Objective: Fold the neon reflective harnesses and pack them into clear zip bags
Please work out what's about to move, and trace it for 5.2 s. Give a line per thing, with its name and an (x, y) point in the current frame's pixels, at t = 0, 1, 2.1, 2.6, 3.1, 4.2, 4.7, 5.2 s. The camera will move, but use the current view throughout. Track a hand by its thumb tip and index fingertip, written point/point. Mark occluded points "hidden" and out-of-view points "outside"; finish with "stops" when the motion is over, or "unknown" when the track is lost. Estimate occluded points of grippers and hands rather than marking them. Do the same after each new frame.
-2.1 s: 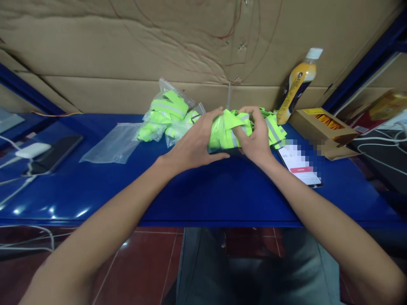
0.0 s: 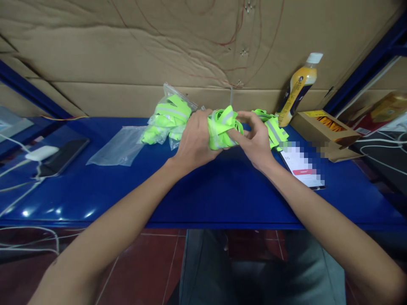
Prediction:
neon reflective harness: (222, 129) (220, 149) (215, 150) (214, 150) (211, 152) (214, 154) (210, 165) (208, 162)
clear zip bag: (213, 137) (220, 148) (215, 152) (213, 150) (210, 151) (213, 154) (209, 164) (208, 161)
left hand: (231, 146)/(219, 114) (222, 148)/(227, 130) (205, 106)/(216, 120) (219, 122)/(215, 124) unknown
right hand: (227, 132)/(234, 117) (221, 145)/(221, 156) (230, 119)/(226, 136) (229, 122)/(237, 142) (228, 124)/(231, 137) (227, 124)/(235, 116) (217, 142)/(215, 148) (210, 139)/(213, 138)

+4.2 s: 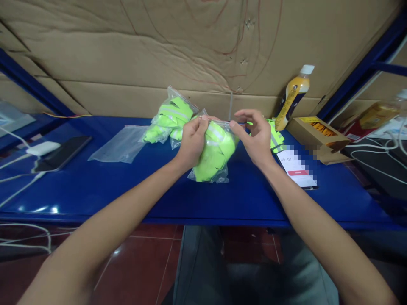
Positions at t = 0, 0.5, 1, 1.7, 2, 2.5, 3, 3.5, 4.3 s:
neon reflective harness: (214, 152) (210, 163) (210, 160) (209, 160) (209, 153) (210, 152) (208, 150) (207, 151) (211, 156)
clear zip bag: (213, 152) (210, 162) (210, 159) (209, 159) (210, 151) (210, 150) (208, 148) (207, 149) (210, 154)
left hand: (211, 112)/(217, 126) (222, 117)/(224, 136) (217, 114)/(219, 133) (216, 111)/(219, 131) (207, 106)/(212, 123) (215, 117)/(211, 127) unknown
right hand: (228, 125)/(235, 117) (217, 140)/(215, 146) (211, 138)/(214, 138) (214, 137)/(212, 139) (225, 127)/(228, 128) (228, 126)/(232, 128) (228, 130)/(233, 134) (225, 130)/(229, 136) (224, 131)/(226, 135)

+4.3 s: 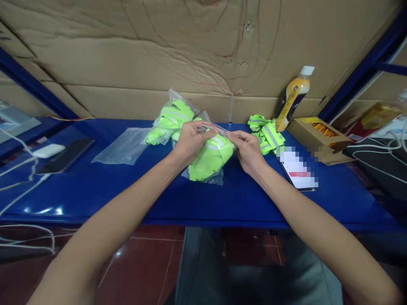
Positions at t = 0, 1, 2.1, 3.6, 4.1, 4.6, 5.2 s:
neon reflective harness: (212, 158) (228, 133) (219, 120) stops
clear zip bag: (211, 156) (228, 133) (219, 116) stops
neon reflective harness with black buckle: (266, 135) (266, 135) (245, 105) (216, 107) (210, 118) (226, 100) (241, 144)
left hand: (223, 132)/(217, 130) (227, 149)/(231, 130) (231, 109)/(228, 91) (200, 57)/(202, 63) (214, 74)/(212, 64) (203, 88)/(193, 57) (232, 177)/(244, 170)
right hand: (224, 132)/(226, 137) (233, 133)/(233, 136) (247, 83)/(249, 83) (229, 56)/(234, 58) (225, 63)/(232, 60) (246, 49)/(251, 58) (227, 107)/(227, 111)

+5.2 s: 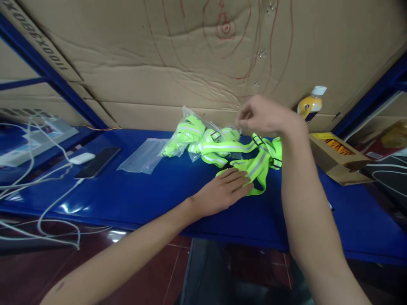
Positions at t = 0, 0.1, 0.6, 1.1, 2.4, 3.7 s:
neon reflective harness with black buckle: (251, 161) (251, 163) (253, 176) (243, 139) (251, 137) (239, 142)
left hand: (242, 192)/(253, 187) (242, 192)/(248, 186) (228, 169)/(232, 172) (225, 129)/(234, 141) (248, 109)/(242, 102) (225, 67)/(209, 78)
right hand: (238, 126)/(239, 129) (230, 143)/(230, 147) (236, 175)/(235, 171) (231, 69)/(231, 68) (238, 92)/(249, 103) (295, 42)/(295, 75)

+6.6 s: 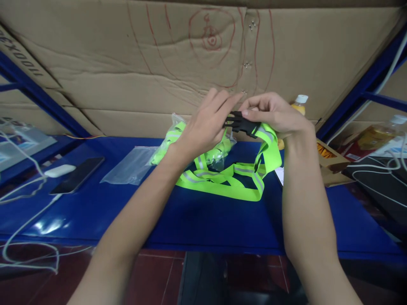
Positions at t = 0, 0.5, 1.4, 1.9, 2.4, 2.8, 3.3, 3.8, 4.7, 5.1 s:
neon reflective harness with black buckle: (235, 174) (236, 174) (212, 150) (213, 138) (213, 149) (211, 138) (219, 134) (213, 137) (207, 132) (223, 128)
left hand: (221, 121)/(244, 98) (228, 122)/(247, 98) (217, 94)/(216, 111) (221, 116)/(213, 99) (227, 101)/(223, 124) (217, 114)/(212, 102) (231, 101)/(224, 112) (216, 116)/(213, 104) (216, 115)/(207, 118) (230, 117)/(219, 116)
right hand: (234, 115)/(246, 116) (236, 116)/(247, 109) (216, 110)/(216, 116) (227, 119)/(226, 113) (228, 111)/(219, 113) (219, 125)/(215, 106) (230, 118)/(228, 118) (218, 124)/(207, 98) (215, 132)/(203, 106) (224, 132)/(234, 127)

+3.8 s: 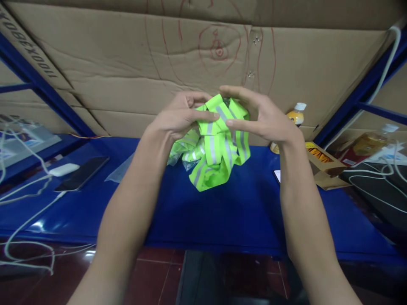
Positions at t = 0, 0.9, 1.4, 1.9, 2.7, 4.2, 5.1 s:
neon reflective harness with black buckle: (219, 138) (214, 134) (229, 130) (222, 122) (224, 118) (231, 168) (235, 166)
left hand: (224, 119)/(221, 108) (223, 119)/(213, 121) (236, 120)/(225, 119) unknown
right hand: (225, 126)/(215, 103) (221, 134)/(211, 110) (230, 134)/(238, 130) (225, 126)/(215, 108) (222, 121)/(224, 103) (238, 159)/(233, 164) (233, 159)/(234, 161)

